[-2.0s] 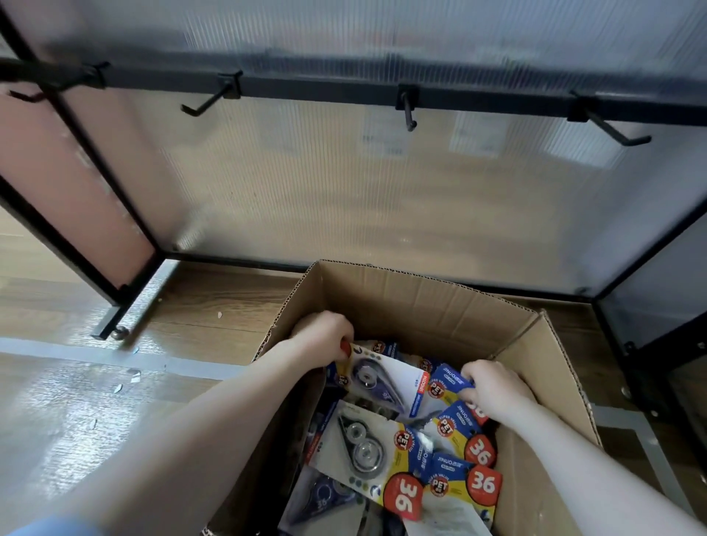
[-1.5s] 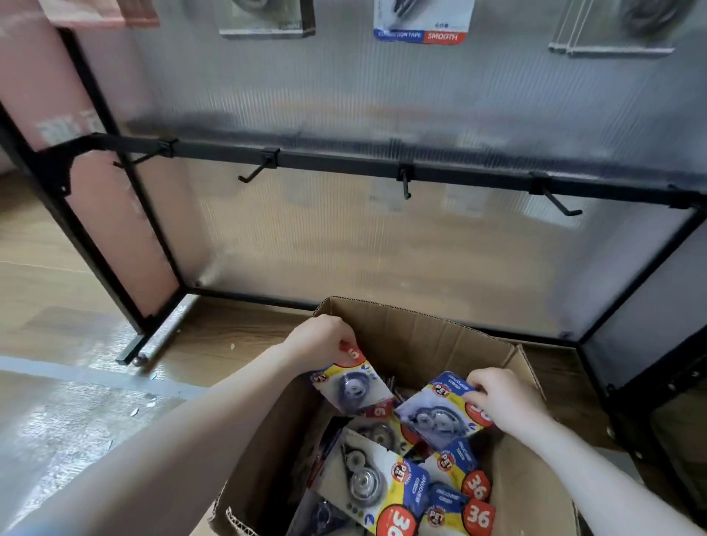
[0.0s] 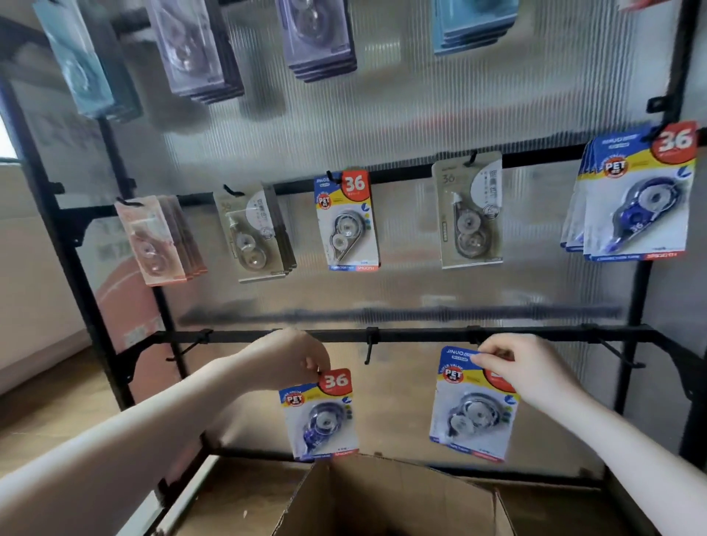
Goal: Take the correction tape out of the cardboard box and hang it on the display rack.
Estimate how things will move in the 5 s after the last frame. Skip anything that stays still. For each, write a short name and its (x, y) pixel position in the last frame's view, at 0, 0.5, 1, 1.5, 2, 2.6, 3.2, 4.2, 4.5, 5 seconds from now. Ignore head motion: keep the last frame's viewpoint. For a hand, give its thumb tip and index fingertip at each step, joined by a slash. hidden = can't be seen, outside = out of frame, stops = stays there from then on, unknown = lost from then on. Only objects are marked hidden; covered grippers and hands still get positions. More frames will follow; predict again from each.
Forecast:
blue correction tape pack: (320, 417) (302, 356) (251, 343) (255, 354) (258, 362) (259, 367) (240, 367) (184, 411) (187, 401) (206, 383)
black correction tape pack: (475, 406) (412, 308) (359, 213) (368, 224) (364, 222) (365, 222) (377, 222) stops
left hand: (322, 372)/(331, 372) (280, 306)/(290, 303) (220, 295)/(231, 293) (227, 303)/(239, 303) (234, 313)/(246, 312) (232, 321)/(243, 319) (207, 327)/(218, 324) (147, 376)/(156, 370) (151, 368)/(158, 363) (170, 360)/(177, 356)
right hand: (470, 356)/(477, 368) (384, 254)/(386, 263) (323, 150)/(329, 159) (326, 160)/(330, 167) (346, 179)/(336, 164) (342, 193)/(333, 169) (373, 219)/(365, 172) (309, 369)/(304, 338) (295, 379)/(292, 350) (276, 387)/(271, 359)

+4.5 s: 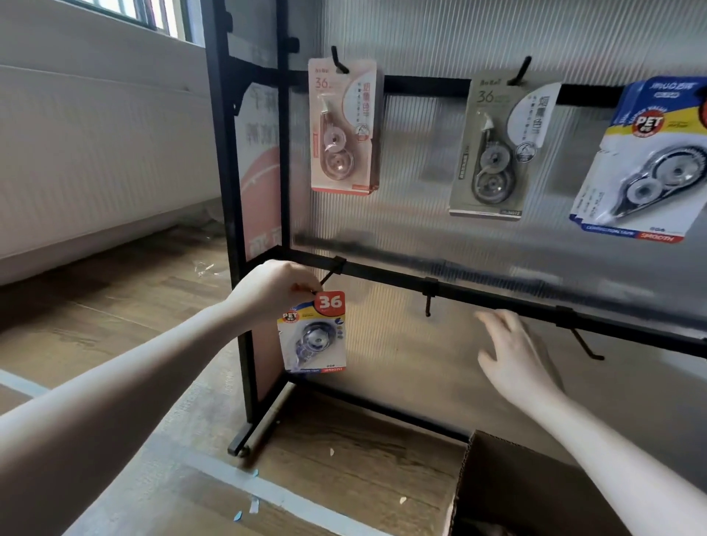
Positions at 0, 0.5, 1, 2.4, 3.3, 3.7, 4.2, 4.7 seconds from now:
blue correction tape pack: (313, 334) (321, 316) (318, 326) (324, 305) stops
left hand: (316, 295)/(321, 290) (318, 287)/(322, 284) (318, 274)/(326, 271) (397, 361)/(392, 344) outside outside outside outside
right hand: (485, 350)/(477, 313) (453, 352)/(444, 317) (448, 364)/(436, 328) (587, 497)/(573, 449) outside outside outside outside

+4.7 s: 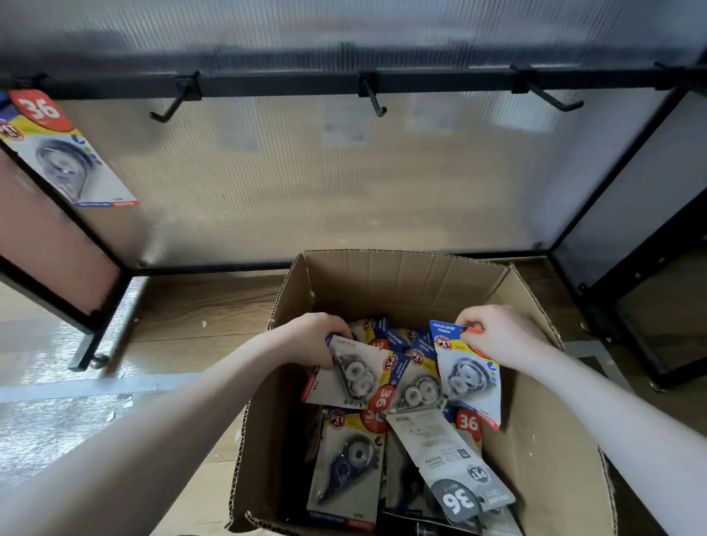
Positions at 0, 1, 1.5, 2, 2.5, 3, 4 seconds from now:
black correction tape pack: (353, 376) (351, 386) (337, 347) (338, 298) (227, 241) (125, 263) (109, 276)
black correction tape pack: (467, 374) (469, 365) (455, 318) (460, 279) (385, 224) (244, 215) (131, 178)
left hand: (336, 361)/(351, 340) (366, 360)/(386, 347) (343, 313)/(373, 272) (331, 241)/(330, 224) (190, 171)/(189, 165) (69, 190)/(72, 198) (25, 220)/(39, 221)
right hand: (463, 331)/(458, 338) (457, 324)/(461, 334) (456, 280)/(456, 288) (461, 236)/(468, 251) (398, 171)/(400, 189) (261, 152)/(269, 164) (131, 101)/(141, 106)

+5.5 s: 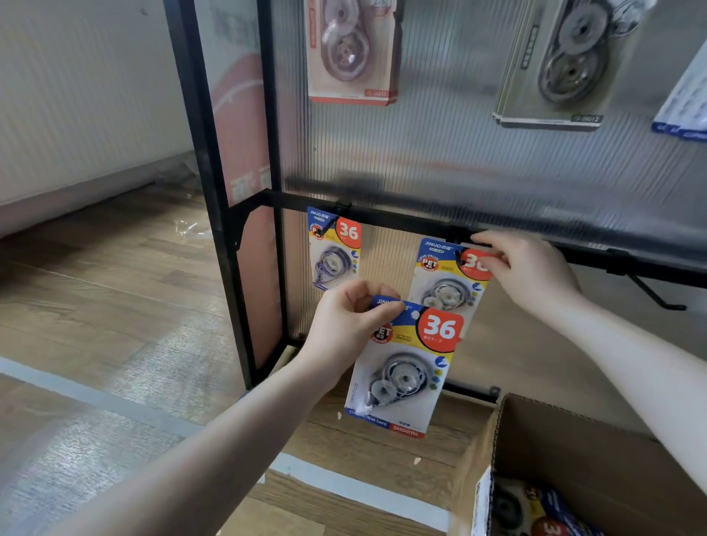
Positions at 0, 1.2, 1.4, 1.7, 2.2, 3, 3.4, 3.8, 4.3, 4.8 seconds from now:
black correction tape pack: (404, 370) (445, 318) (443, 309) (444, 293) (434, 277) stops
black correction tape pack: (449, 282) (479, 252) (479, 252) hidden hidden hidden hidden hidden hidden hidden
blue correction tape pack: (525, 511) (525, 511) (525, 511) (525, 511) (525, 511) (525, 511) (525, 511) (525, 511) (528, 520) (530, 527)
left hand: (401, 301)/(398, 300) (442, 253)/(441, 252) (441, 254)/(441, 252) (442, 244)/(446, 243) (444, 323)/(429, 296) outside/(561, 474) outside/(526, 523) outside/(526, 535) (535, 534)/(540, 484) (533, 524)/(560, 480)
right hand: (483, 253)/(474, 233) (554, 304)/(546, 269) (553, 306)/(547, 270) (556, 319)/(550, 284) (616, 381)/(611, 351) outside outside outside outside outside

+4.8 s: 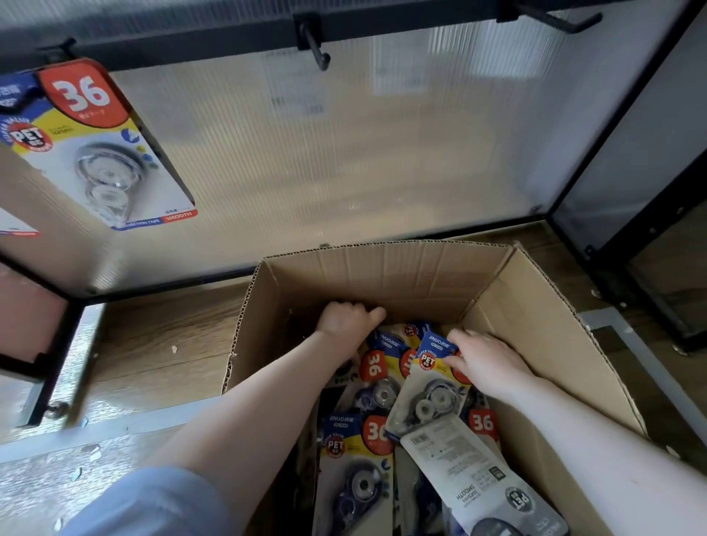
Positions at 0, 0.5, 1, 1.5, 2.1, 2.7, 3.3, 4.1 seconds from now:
blue correction tape pack: (362, 356) (347, 344) (335, 318) (315, 323) (37, 261) outside outside outside
black correction tape pack: (431, 389) (429, 357) (441, 325) (431, 306) (211, 202) outside (6, 165) (59, 168)
left hand: (360, 354)/(379, 305) (369, 319)/(373, 309) (316, 253)/(330, 242) (299, 246)/(298, 248) outside outside outside outside
right hand: (440, 350)/(445, 339) (438, 315)/(446, 324) (446, 278)/(455, 285) (432, 262)/(438, 270) (234, 136)/(242, 145) outside outside (5, 78)/(16, 78)

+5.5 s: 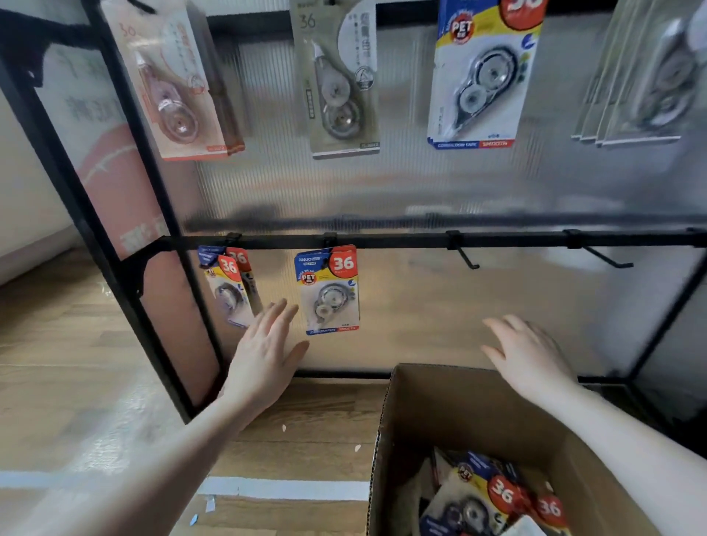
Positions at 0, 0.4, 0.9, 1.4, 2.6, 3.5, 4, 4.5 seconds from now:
blue correction tape pack: (458, 511) (458, 511) (458, 511) outside (470, 503) (476, 497) (486, 429) (379, 375)
black correction tape pack: outside outside outside outside (539, 533) outside (549, 479) (499, 370)
left hand: (306, 340)/(294, 306) (430, 370)/(417, 330) (486, 492)/(481, 440) outside/(462, 522) (442, 458)/(432, 453) (450, 455)/(442, 448) (447, 386)/(440, 388) (359, 340)/(353, 341)
right hand: (481, 340)/(481, 312) (549, 406)/(548, 380) (565, 453)/(544, 427) outside/(502, 501) (568, 510)/(541, 511) (563, 524)/(536, 493) (552, 461)/(551, 459) (538, 375)/(538, 372)

